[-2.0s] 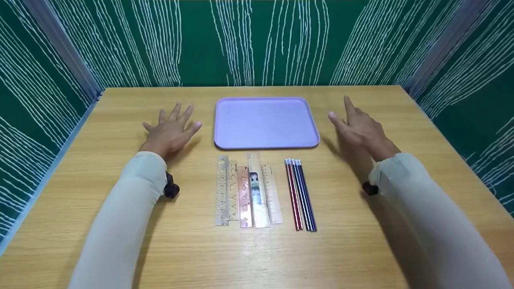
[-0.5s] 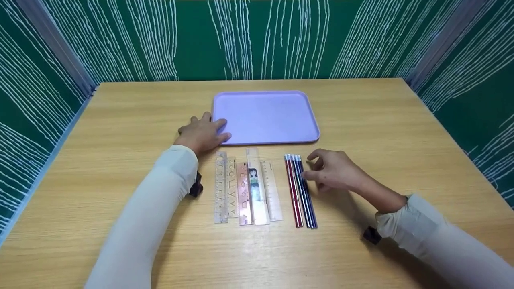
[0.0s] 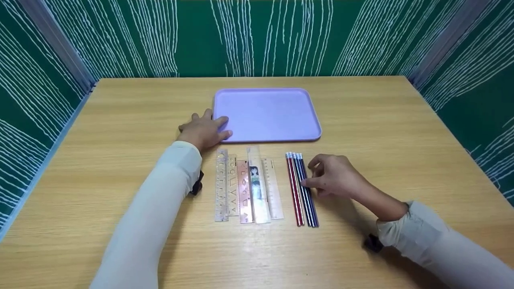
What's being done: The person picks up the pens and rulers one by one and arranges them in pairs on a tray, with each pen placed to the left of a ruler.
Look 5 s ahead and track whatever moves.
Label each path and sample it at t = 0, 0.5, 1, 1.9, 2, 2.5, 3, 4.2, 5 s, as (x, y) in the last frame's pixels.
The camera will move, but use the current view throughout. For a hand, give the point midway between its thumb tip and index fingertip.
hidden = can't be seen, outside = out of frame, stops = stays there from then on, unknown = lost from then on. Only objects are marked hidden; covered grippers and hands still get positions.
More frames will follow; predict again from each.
dark blue striped pencil: (309, 189) (311, 189) (311, 189) (299, 168) (296, 165) (279, 149) (266, 138) (247, 127) (237, 116)
right hand: (316, 176) (315, 178) (314, 177) (304, 154) (302, 152) (285, 135) (272, 126) (253, 115) (245, 105)

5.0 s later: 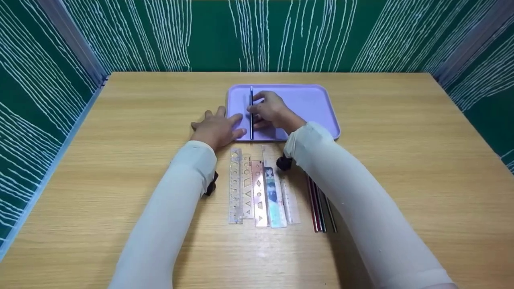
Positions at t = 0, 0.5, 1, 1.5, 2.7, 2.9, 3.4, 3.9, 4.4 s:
right hand: (260, 102) (258, 103) (256, 107) (256, 110) (289, 149) (291, 156) (293, 170) (295, 173) (296, 174)

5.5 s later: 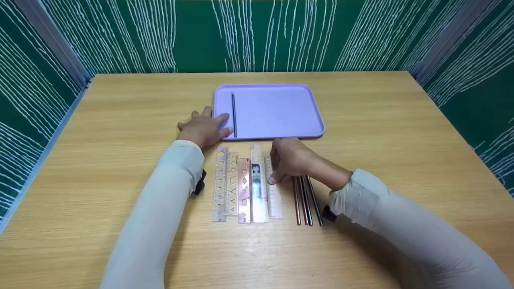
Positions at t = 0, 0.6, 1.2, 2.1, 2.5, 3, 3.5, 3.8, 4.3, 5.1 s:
clear plastic ruler: (274, 187) (274, 187) (273, 187) (273, 185) (274, 185) (274, 178) (272, 168) (274, 164) (279, 148) (275, 139)
right hand: (282, 171) (282, 173) (282, 170) (283, 167) (283, 165) (281, 155) (280, 145) (284, 142) (287, 134) (287, 126)

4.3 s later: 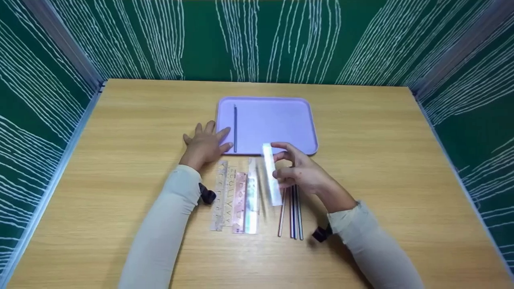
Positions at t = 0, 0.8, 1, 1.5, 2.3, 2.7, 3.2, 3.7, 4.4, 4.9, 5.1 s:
clear plastic ruler: (272, 174) (270, 165) (266, 157) (261, 138) (245, 127) (244, 128) stops
right hand: (282, 156) (283, 148) (280, 143) (275, 124) (261, 114) (260, 117) (258, 118) (258, 119) (283, 124) (303, 145) (307, 157)

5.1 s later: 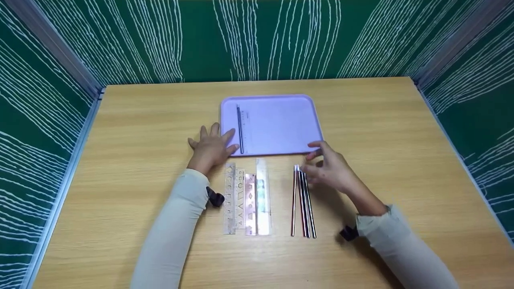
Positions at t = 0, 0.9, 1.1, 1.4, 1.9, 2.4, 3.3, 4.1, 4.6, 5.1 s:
dark blue striped pencil: (309, 201) (309, 201) (309, 201) (309, 201) (310, 201) (309, 201) (310, 202) (308, 195) (301, 185) (290, 172)
right hand: (314, 155) (318, 182) (318, 184) (318, 188) (318, 190) (316, 191) (318, 193) (314, 185) (308, 174) (297, 162)

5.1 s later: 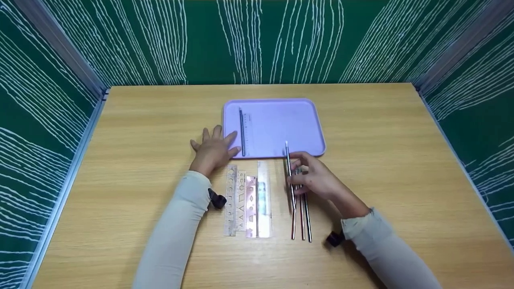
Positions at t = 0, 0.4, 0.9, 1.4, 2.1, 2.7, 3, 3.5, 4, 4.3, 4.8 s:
dark blue striped pencil: (291, 175) (285, 164) (276, 157) (270, 150) (264, 142) (259, 136) (256, 134) stops
right hand: (298, 166) (293, 155) (285, 148) (279, 142) (271, 135) (267, 128) stops

